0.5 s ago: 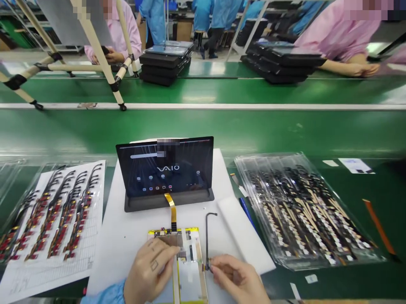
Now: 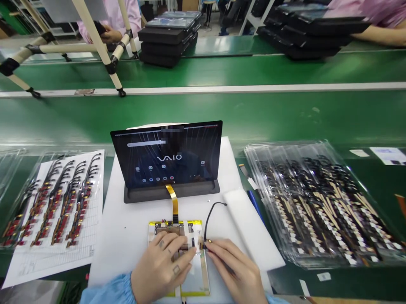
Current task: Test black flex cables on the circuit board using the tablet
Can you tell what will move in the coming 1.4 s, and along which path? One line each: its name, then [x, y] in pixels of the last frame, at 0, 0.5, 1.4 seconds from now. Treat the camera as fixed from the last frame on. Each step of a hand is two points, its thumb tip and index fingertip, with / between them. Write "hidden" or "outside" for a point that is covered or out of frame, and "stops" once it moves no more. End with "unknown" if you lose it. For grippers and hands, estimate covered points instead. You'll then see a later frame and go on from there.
black flex cable: [207, 221] [199, 223] [197, 220]
right hand: [215, 252]/[204, 247] [209, 248]/[197, 244] [205, 247]/[195, 242]

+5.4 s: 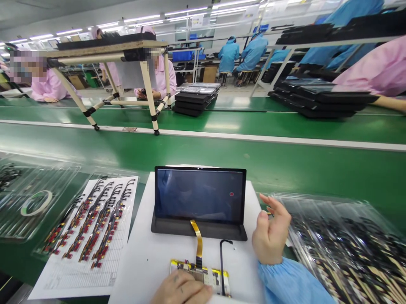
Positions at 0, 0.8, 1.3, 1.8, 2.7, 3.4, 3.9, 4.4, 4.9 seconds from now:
black flex cable: [222, 262] [222, 262] [222, 262] [222, 262] [222, 263] [224, 270] [224, 269] [225, 272] [224, 273]
white foam block: [227, 301] [227, 301] [227, 301] [227, 301] [227, 301] hidden hidden outside outside
right hand: [262, 211]/[265, 195] [264, 211]/[266, 196] [263, 212]/[268, 197] [236, 202]/[242, 182] [240, 246]/[234, 248] [250, 266]/[242, 264] [261, 274]/[249, 259] [267, 285]/[242, 268] [270, 286]/[245, 273]

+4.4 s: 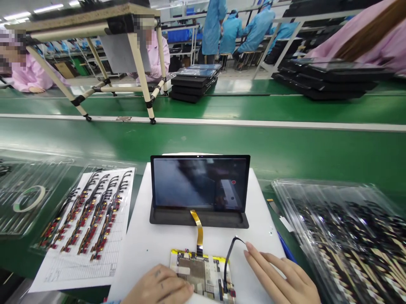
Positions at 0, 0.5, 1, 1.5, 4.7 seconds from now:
black flex cable: [226, 260] [226, 262] [233, 273] [231, 275] [232, 262]
white foam block: [202, 300] outside stops
left hand: [179, 303]/[193, 286] [193, 267]/[203, 251] [246, 252]/[249, 255] [245, 251]/[248, 255] [151, 193]/[150, 183]
right hand: [271, 273]/[244, 256] [275, 275]/[248, 261] [275, 271]/[262, 268] [273, 262]/[261, 261] [270, 248]/[259, 250]

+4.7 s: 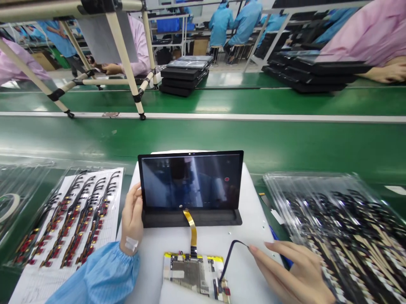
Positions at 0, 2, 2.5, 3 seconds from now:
black flex cable: [226, 263] [244, 256] [246, 253] [235, 257]
right hand: [264, 247]/[253, 249] [280, 257]/[262, 251] [280, 258]/[263, 252] [271, 251]/[256, 247]

